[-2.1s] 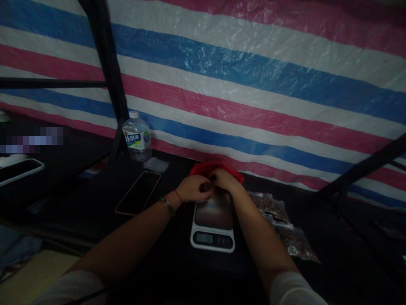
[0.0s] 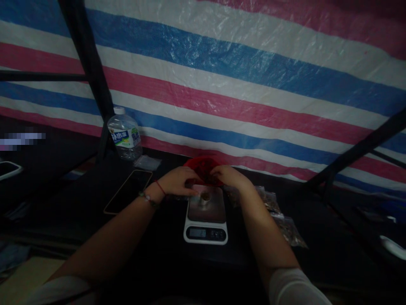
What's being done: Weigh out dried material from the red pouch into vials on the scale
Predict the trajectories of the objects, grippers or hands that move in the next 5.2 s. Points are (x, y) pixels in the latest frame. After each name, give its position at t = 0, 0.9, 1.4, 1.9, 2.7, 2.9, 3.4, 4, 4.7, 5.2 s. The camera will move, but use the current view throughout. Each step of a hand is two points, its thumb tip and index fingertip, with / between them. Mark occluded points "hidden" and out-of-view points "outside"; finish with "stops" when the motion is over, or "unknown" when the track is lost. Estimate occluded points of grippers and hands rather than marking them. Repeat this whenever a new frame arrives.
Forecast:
small clear plastic vial: hidden (182, 196) (182, 196) (184, 188) (193, 175) (195, 176) (195, 177) (185, 168) (186, 176) (188, 174)
right hand: (217, 176)/(208, 177) (205, 180)/(201, 179) (206, 177)/(202, 179) (214, 176)/(203, 176) (201, 173)/(197, 178) (199, 179)/(196, 181) (204, 169)/(197, 171) (210, 178)/(204, 178) (206, 169)/(201, 166) (215, 171)/(209, 161)

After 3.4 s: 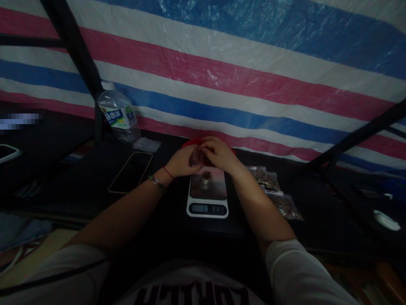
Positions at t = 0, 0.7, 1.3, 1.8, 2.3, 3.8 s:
small clear plastic vial: (196, 158) (185, 150) (187, 158) (189, 155) (190, 157) (198, 173)
left hand: (202, 165)/(203, 152) (193, 154)/(192, 149) (190, 163)/(187, 163) (191, 158)/(187, 158) (192, 161)/(189, 160) (204, 184)/(205, 174)
right hand: (205, 149)/(197, 151) (211, 159)/(204, 160) (207, 150)/(201, 148) (216, 152)/(210, 143) (205, 161)/(200, 160) (214, 168)/(208, 169)

